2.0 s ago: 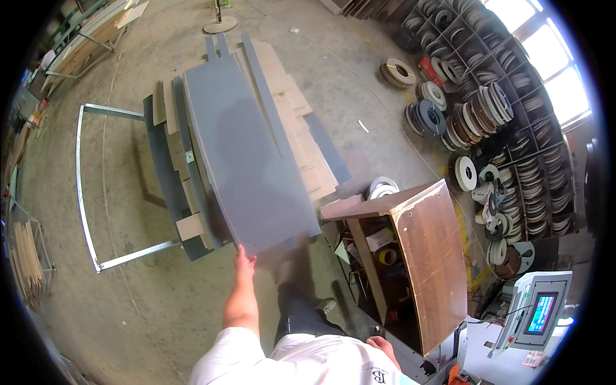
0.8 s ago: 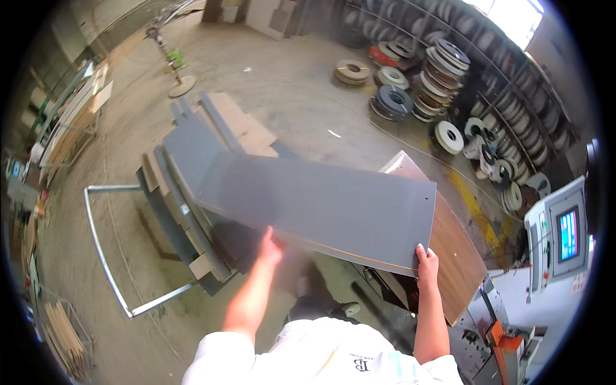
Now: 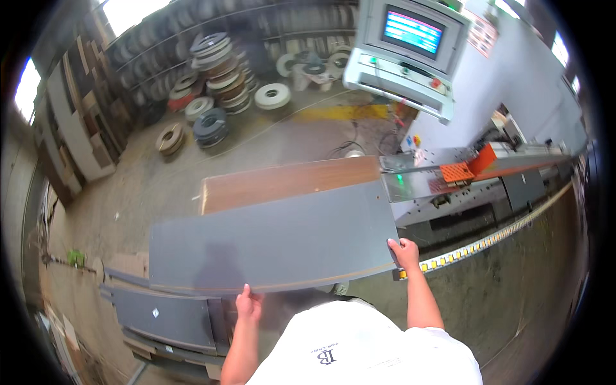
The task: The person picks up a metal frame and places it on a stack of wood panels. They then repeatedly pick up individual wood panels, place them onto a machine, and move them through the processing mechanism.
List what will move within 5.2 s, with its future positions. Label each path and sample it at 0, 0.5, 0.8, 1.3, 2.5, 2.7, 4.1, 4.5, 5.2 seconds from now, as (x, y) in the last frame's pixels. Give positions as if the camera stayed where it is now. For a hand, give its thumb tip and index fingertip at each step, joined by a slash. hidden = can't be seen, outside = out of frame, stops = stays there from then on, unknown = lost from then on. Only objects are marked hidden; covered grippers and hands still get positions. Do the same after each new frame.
long plain gray wood panel: (272, 241) (358, 216) (388, 204) (397, 205) (411, 214) (420, 207) (473, 201) (548, 175) (548, 175)
shorter gray wood panel with white label: (162, 320) (162, 320) (162, 320) (162, 320) (162, 320) (162, 320) (162, 320) (162, 320) (177, 314)
left hand: (247, 286)/(250, 285) (299, 275)/(305, 278) (234, 267)/(242, 269) (255, 266)/(260, 268) (345, 272)/(346, 276) (337, 279)/(335, 280) (272, 321)/(272, 320) (268, 321)/(271, 322) (229, 343)/(233, 344)
right hand: (390, 241)/(397, 249) (430, 249)/(428, 252) (404, 258)/(401, 257) (421, 253)/(415, 248) (414, 245)/(410, 252) (396, 251)/(393, 260) (423, 246)/(422, 244) (348, 281)/(344, 283) (326, 288)/(333, 289)

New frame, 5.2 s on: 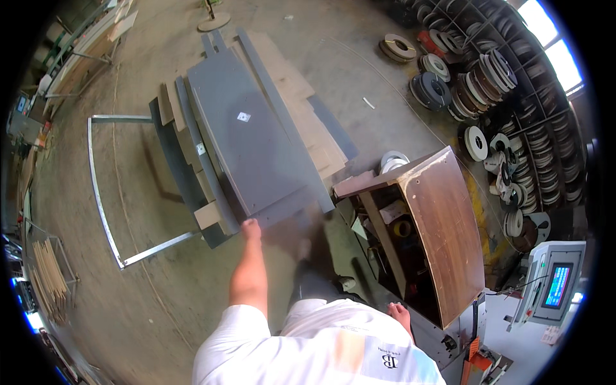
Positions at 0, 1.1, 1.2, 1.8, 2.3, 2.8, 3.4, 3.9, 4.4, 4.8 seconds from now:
shorter gray wood panel with white label: (245, 135) (251, 139) (250, 138) (302, 189) (389, 231) (452, 288) (455, 323) (446, 316) (451, 325) (456, 343)
left hand: (256, 218)/(255, 220) (240, 208)/(242, 211) (239, 209)/(242, 211) (337, 274)/(346, 271) (305, 233)/(309, 237) (384, 262)/(384, 265) (391, 254)/(382, 251) (394, 242)/(389, 242) (400, 259)/(397, 255) (417, 292)/(415, 289)
right hand: (391, 306)/(388, 310) (386, 314)/(386, 315) (385, 312)/(386, 313) (358, 255)/(356, 253) (415, 289)/(413, 286) (423, 337)/(418, 336) (436, 362)/(435, 363) (421, 348)/(418, 344) (433, 358)/(429, 352) (434, 368)/(431, 362)

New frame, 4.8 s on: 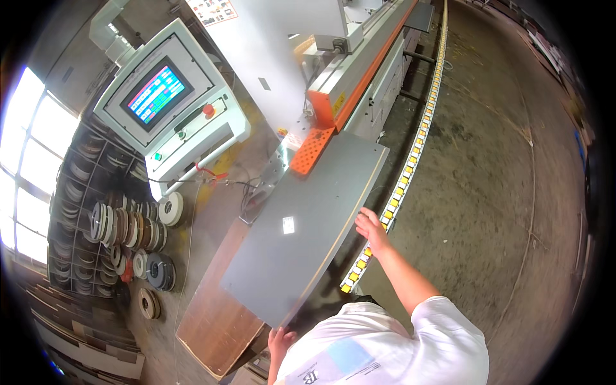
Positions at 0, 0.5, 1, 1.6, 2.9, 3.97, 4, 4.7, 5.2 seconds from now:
shorter gray wood panel with white label: (308, 226) (318, 210) (413, 31) stops
long gray wood panel with white label: outside outside outside outside outside outside outside (260, 366) (261, 341)
left hand: (280, 331)/(281, 327) (302, 310)/(297, 303) (324, 366)/(326, 365) (341, 375)/(343, 372) outside outside outside outside outside
right hand: (362, 216)/(360, 210) (358, 222)/(355, 216) (316, 308)/(315, 309) (307, 342)/(314, 338) (331, 343)/(334, 335) outside outside (242, 339)/(243, 335) (302, 302)/(307, 294)

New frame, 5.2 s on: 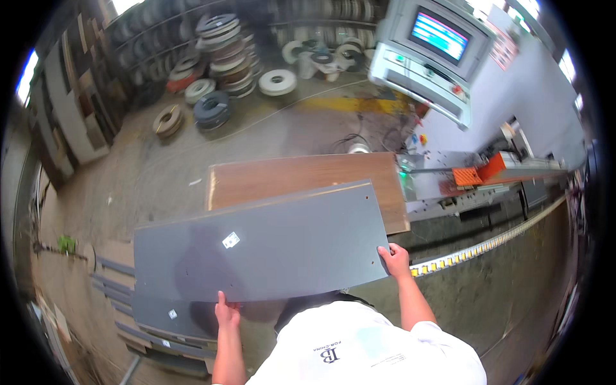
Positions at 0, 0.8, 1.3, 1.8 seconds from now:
long gray wood panel with white label: (262, 245) (370, 221) (389, 215) (428, 211)
left hand: (219, 292)/(225, 290) (257, 269)/(264, 270) (277, 266)/(281, 267) (330, 265)/(330, 265)
right hand: (381, 250)/(385, 249) (418, 260)/(414, 258) (439, 254)/(433, 249) (464, 246)/(457, 241)

